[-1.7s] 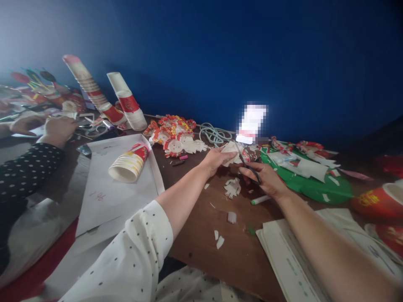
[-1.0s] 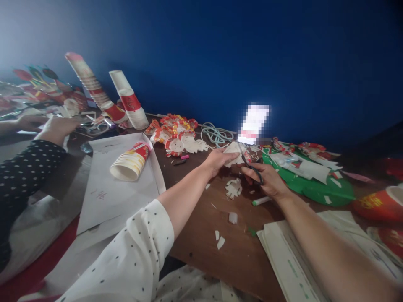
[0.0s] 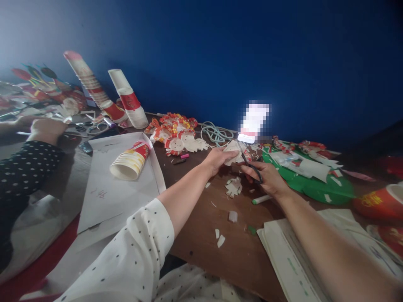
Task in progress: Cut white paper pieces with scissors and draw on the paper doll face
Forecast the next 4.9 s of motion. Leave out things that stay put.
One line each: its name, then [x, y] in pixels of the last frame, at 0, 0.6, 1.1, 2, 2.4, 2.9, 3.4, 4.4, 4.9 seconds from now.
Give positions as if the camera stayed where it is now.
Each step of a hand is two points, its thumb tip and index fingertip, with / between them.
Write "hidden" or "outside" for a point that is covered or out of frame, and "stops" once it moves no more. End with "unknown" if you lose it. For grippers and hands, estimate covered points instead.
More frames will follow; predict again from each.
right hand: [241, 168]/[239, 172] [242, 167]/[237, 167] [241, 167]/[238, 169] [241, 166]/[242, 174] [240, 169]/[243, 175] [240, 167]/[245, 177] stops

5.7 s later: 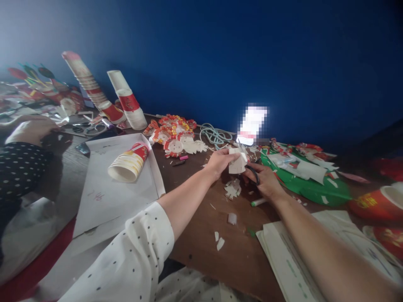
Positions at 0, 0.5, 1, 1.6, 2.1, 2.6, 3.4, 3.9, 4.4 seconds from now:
small white paper piece: [237, 161] [237, 161] [237, 161] [237, 157] [238, 159] [241, 163] [243, 151] [241, 149] [235, 139]
black-handled scissors: [247, 164] [247, 165] [247, 165] [264, 156] [262, 156] [264, 154] [264, 154] [263, 155] [260, 154]
left hand: [240, 154]/[239, 154] [240, 154]/[238, 155] [240, 153]/[238, 154] [240, 156]/[240, 152] [242, 157]/[241, 154] [245, 166]/[246, 161] [246, 151]/[240, 148] [250, 157]/[245, 158] [245, 144]/[240, 146]
right hand: [240, 169]/[246, 179] [239, 169]/[246, 179] [239, 169]/[244, 177] [251, 158]/[252, 154] [251, 159]/[250, 156] [253, 159]/[254, 151] [251, 160]/[251, 151] [251, 160]/[252, 151] [249, 159]/[247, 152]

